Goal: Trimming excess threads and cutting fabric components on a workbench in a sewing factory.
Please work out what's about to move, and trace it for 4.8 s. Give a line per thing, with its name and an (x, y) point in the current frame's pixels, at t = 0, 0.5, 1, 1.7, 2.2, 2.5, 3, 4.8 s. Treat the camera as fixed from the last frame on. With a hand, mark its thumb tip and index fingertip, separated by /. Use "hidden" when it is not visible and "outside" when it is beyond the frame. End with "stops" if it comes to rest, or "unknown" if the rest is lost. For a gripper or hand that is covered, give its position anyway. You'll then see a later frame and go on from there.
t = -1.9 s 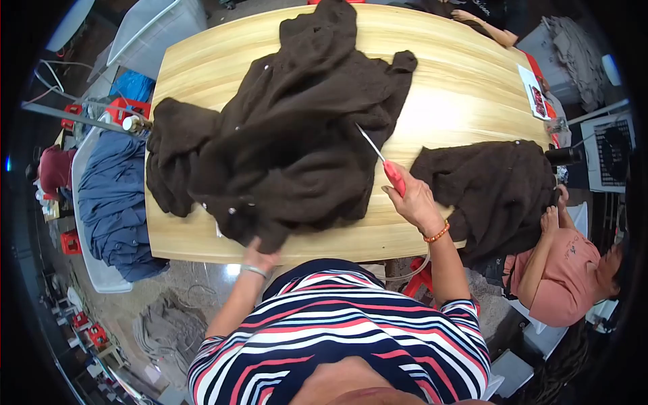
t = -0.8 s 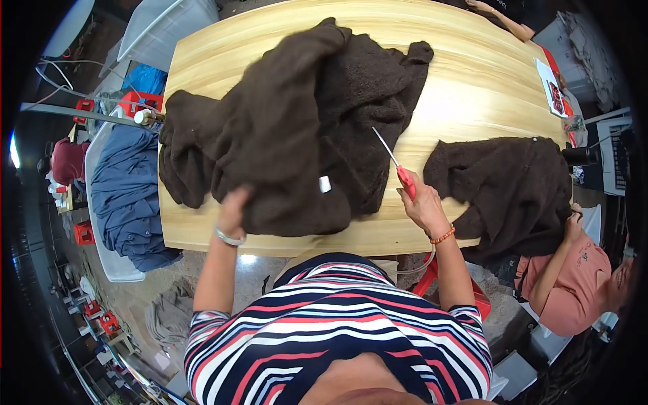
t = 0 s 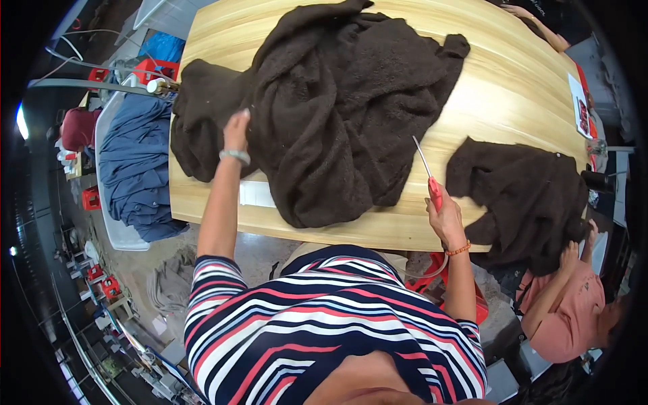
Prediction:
red-handled tool with metal nozzle and hose: (434, 190) (394, 184) (382, 187) (382, 177) (364, 168) (374, 158) (375, 145) hidden
dark brown knit cardigan: (319, 122) (317, 122) (322, 125) (322, 122) (317, 120) (317, 120) (317, 118) (410, 168)
left hand: (245, 111)/(247, 111) (309, 145)/(310, 134) (318, 150)/(318, 136) (317, 109)/(314, 101) (309, 119)/(310, 113) (320, 91)/(314, 85) (321, 102)/(324, 97) (424, 259)/(452, 237)
right hand: (430, 200)/(434, 182) (392, 198)/(393, 173) (380, 199)/(385, 186) (380, 190)/(382, 171) (365, 182)/(370, 169) (373, 171)/(377, 156) (375, 159)/(385, 152) (411, 227)/(413, 204)

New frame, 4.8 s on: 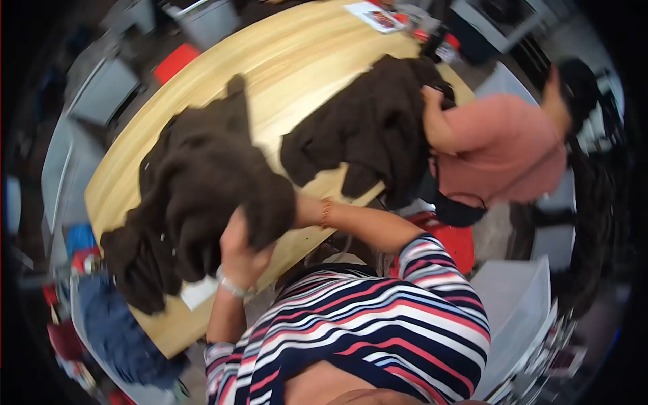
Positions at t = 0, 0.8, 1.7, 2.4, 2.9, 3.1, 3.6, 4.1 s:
red-handled tool with metal nozzle and hose: hidden (405, 114) (263, 209) (267, 227) (267, 221) (263, 216) (259, 220) (202, 205)
dark brown knit cardigan: (225, 192) (364, 115) stops
dark brown knit cardigan: hidden (156, 245) (156, 245) (156, 245) (156, 245) (190, 256) (199, 254) (199, 254)
left hand: (270, 236)/(260, 205) (282, 200)/(271, 188) (229, 216)/(210, 205) (228, 220)/(210, 210) (238, 235)/(208, 229) (225, 239)/(213, 234) (163, 278)/(158, 278) (229, 270)/(209, 260)
right hand: (260, 225)/(246, 211) (398, 124)/(400, 122) (269, 217)/(259, 204) (274, 232)/(270, 223) (274, 225)/(267, 217) (271, 221)/(264, 212) (265, 225)/(258, 216) (206, 217)/(202, 205)

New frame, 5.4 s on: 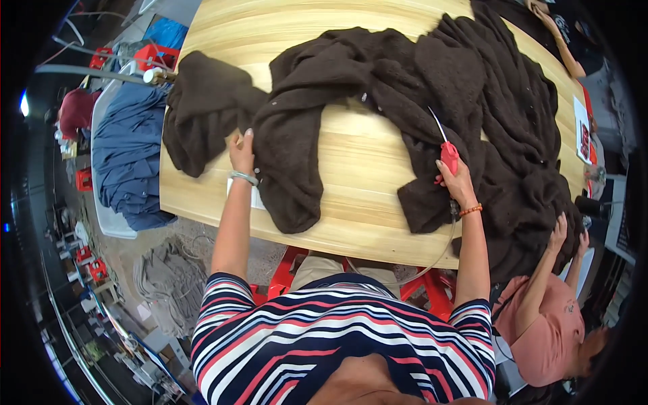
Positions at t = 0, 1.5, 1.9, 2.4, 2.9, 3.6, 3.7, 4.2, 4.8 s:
red-handled tool with metal nozzle and hose: (449, 155) (425, 186) (419, 188) (374, 217) (375, 218) (354, 189) (351, 189) (350, 186) (332, 158)
dark brown knit cardigan: (294, 127) (285, 108) (284, 118) (283, 121) (285, 121) (286, 118) stops
left hand: (256, 131)/(249, 136) (233, 79)/(249, 75) (286, 145)/(281, 128) (316, 156)/(315, 148) (315, 160)/(314, 152) (300, 144)/(298, 149) (300, 144)/(298, 150) (282, 131)/(280, 134) (280, 129)/(284, 132)
right hand: (438, 161)/(440, 157) (418, 194)/(422, 177) (412, 196)/(417, 177) (378, 230)/(378, 211) (379, 230)/(380, 216) (358, 200)/(362, 186) (355, 201)/(360, 188) (352, 199)/(353, 181) (332, 178)/(338, 165)

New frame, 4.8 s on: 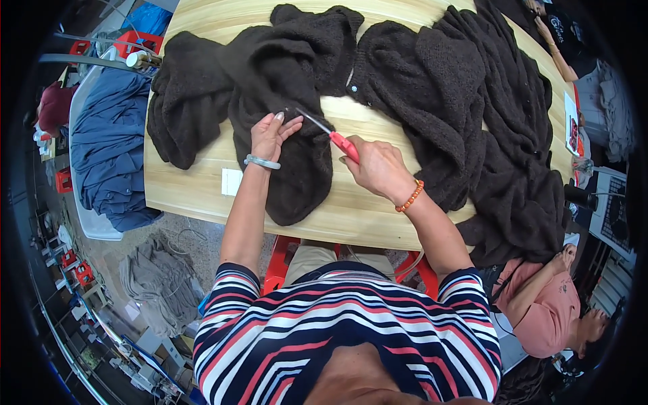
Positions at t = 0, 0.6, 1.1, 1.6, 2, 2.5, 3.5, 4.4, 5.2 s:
red-handled tool with metal nozzle and hose: (343, 145) (367, 169) (359, 194) (366, 190) (351, 187) (377, 162) (476, 211) (468, 210) (470, 223)
dark brown knit cardigan: (427, 96) (427, 96) (427, 96) (427, 96) (427, 96) (427, 96) (417, 132) (430, 138) (419, 134)
dark brown knit cardigan: (283, 96) (278, 108) (278, 108) (273, 106) (275, 107) (284, 92) stops
left hand: (281, 113)/(285, 117) (298, 144)/(288, 127) (271, 158)/(259, 151) (290, 150)/(287, 142) (288, 158)/(286, 150) (270, 154)/(265, 148) (349, 136)/(349, 137) (420, 96)/(415, 73) (436, 144)/(433, 138)
right hand: (344, 165)/(349, 152) (369, 183)/(370, 166) (364, 205)/(361, 188) (370, 202)/(368, 183) (359, 199)/(362, 186) (382, 176)/(383, 160) (454, 232)/(450, 206) (458, 219)/(460, 205) (465, 229)/(467, 220)

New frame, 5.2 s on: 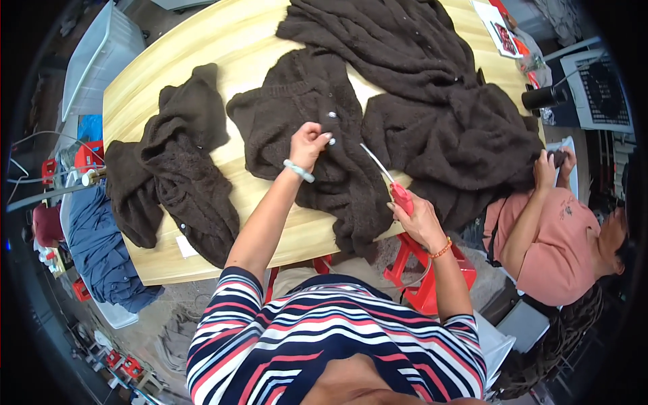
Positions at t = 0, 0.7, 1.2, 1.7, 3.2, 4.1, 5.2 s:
red-handled tool with metal nozzle and hose: (400, 195) (373, 200) (374, 192) (353, 186) (340, 170) (388, 190) (368, 214)
dark brown knit cardigan: (309, 137) (303, 137) (304, 136) (306, 131) (303, 135) (307, 138) (295, 153)
left hand: (332, 135)/(325, 132) (316, 153)/(312, 145) (322, 129)/(305, 119) (302, 134)/(305, 138) (286, 137)/(288, 134) (304, 133)/(296, 124) (231, 204)/(233, 194)
right hand: (395, 205)/(397, 195) (372, 213)/(379, 204) (371, 204)/(379, 193) (359, 199)/(367, 191) (344, 182)/(354, 179) (382, 198)/(389, 191) (365, 224)/(355, 208)

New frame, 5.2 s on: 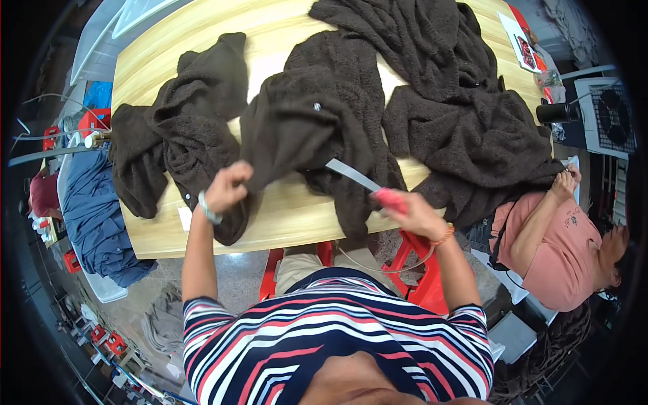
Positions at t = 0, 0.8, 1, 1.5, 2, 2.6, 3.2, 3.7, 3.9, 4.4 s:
red-handled tool with metal nozzle and hose: (388, 199) (434, 70) (460, 114) (437, 148) (335, 93) (501, 67) (323, 128) (323, 85) (460, 101) (486, 188)
dark brown knit cardigan: (324, 127) (312, 118) (329, 106) (331, 141) (328, 169) (347, 116) (316, 157) (317, 161) (343, 151) (365, 159)
left hand: (243, 178)/(246, 168) (224, 95)/(226, 75) (229, 148)/(219, 127) (263, 163)/(266, 158) (352, 233)/(344, 226) (217, 173)/(185, 148) (308, 208)/(301, 197) (296, 190)/(293, 187) (289, 203)/(284, 200) (332, 182)/(325, 167)
right hand: (384, 209)/(375, 192) (415, 87)/(422, 87) (442, 127)/(445, 108) (432, 161)/(435, 136) (334, 112)/(344, 86) (479, 69)/(477, 67) (326, 153)/(326, 123) (327, 103)/(332, 92) (436, 118)/(439, 102) (470, 189)/(473, 182)

